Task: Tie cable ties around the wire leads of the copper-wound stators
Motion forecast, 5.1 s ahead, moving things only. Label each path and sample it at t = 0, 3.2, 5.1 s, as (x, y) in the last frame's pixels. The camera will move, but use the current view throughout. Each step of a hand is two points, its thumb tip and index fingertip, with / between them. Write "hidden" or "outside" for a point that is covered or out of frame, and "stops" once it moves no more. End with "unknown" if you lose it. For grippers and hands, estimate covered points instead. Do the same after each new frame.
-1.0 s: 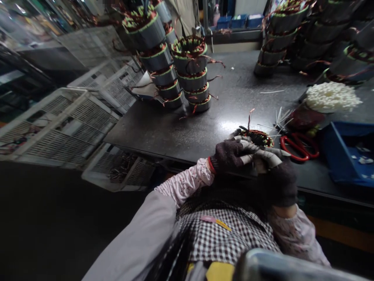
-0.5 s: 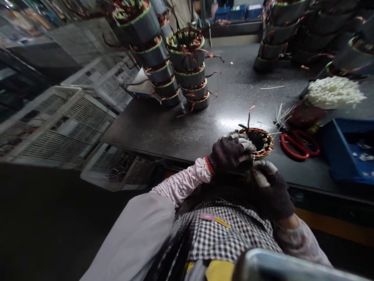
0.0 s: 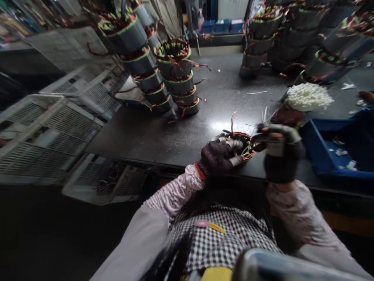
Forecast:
copper-wound stator: (240, 146) (241, 115) (241, 115)
copper-wound stator: (174, 58) hidden (230, 144)
red-handled scissors: hidden (269, 144) (281, 146)
right hand: (276, 129)/(263, 125) (271, 142)/(272, 145) unknown

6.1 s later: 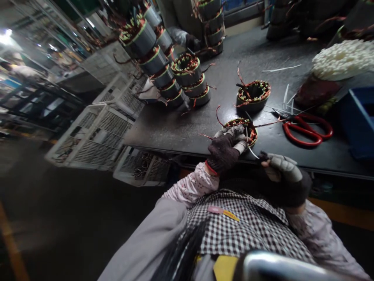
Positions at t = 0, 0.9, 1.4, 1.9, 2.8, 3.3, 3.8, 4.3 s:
white cable tie: (253, 153) (249, 143) (251, 152) hidden hidden hidden hidden hidden
white cable tie: hidden hidden hidden hidden hidden (262, 146) (253, 155) (249, 143)
left hand: (244, 140)/(244, 131) (248, 147)/(251, 141) (249, 149)/(251, 144) (234, 149)/(238, 141) (244, 148)/(246, 146) (239, 135)/(243, 130) (243, 137)/(242, 129) (245, 139)/(247, 136)
right hand: (261, 166)/(264, 164) (249, 147)/(246, 144) (253, 149)/(258, 151) (261, 141)/(273, 127) outside (280, 167)/(279, 164) (262, 171)/(256, 166) (249, 146)/(251, 142)

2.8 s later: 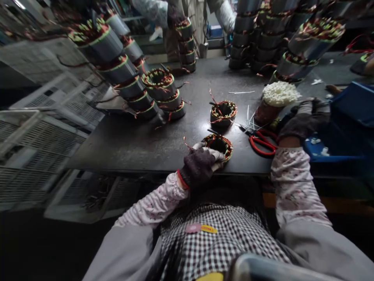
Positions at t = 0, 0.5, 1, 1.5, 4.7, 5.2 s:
copper-wound stator: (217, 149) (216, 145) (220, 144) (219, 144) (229, 148) (230, 146)
white cable tie: hidden (239, 161) (231, 169) (227, 157) hidden hidden
left hand: (223, 162)/(224, 159) (217, 150)/(220, 144) (221, 151)/(219, 143) (223, 153)/(224, 150) (224, 158)/(230, 146) (221, 149)/(224, 137)
right hand: (317, 99)/(307, 105) (255, 179)/(254, 176) (240, 184)/(236, 180) (227, 161)/(229, 157) unknown

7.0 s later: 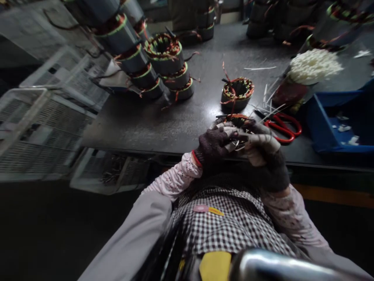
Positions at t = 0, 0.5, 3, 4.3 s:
copper-wound stator: (237, 130) (233, 135) (236, 131) (247, 70)
red-handled scissors: (280, 126) (280, 126) (278, 145) (265, 128)
left hand: (238, 144)/(241, 138) (242, 153)/(240, 140) (239, 144)/(236, 119) (185, 48)/(172, 51)
right hand: (248, 148)/(246, 145) (247, 109)/(241, 112) (271, 143)/(273, 141) (265, 130)/(262, 121)

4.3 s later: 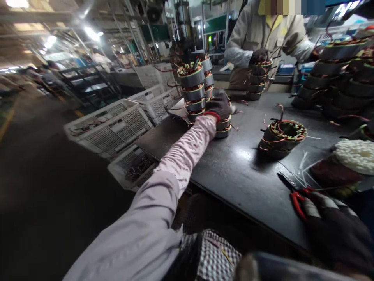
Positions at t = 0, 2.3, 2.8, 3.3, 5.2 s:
copper-wound stator: (221, 108) (258, 186) (259, 186) (258, 185) hidden
red-handled scissors: (299, 197) (313, 207) stops
white cable tie: hidden (265, 229) (265, 218) (266, 207) hidden
left hand: (235, 107)/(225, 106) (258, 198)/(259, 192) (255, 193)/(257, 178) (259, 195)/(261, 193) unknown
right hand: (299, 200)/(297, 187) (274, 266)/(273, 250) unknown

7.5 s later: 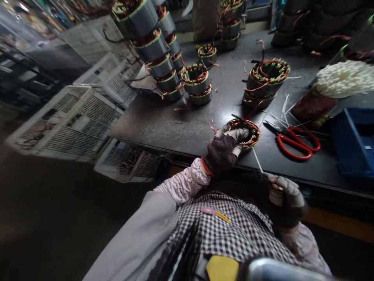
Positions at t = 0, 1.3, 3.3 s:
white cable tie: (258, 160) (248, 145) hidden
left hand: (241, 143)/(246, 134) (250, 147)/(250, 144) (246, 147)/(251, 137)
right hand: (264, 183)/(262, 180) (250, 147)/(247, 141) (273, 182)/(272, 176)

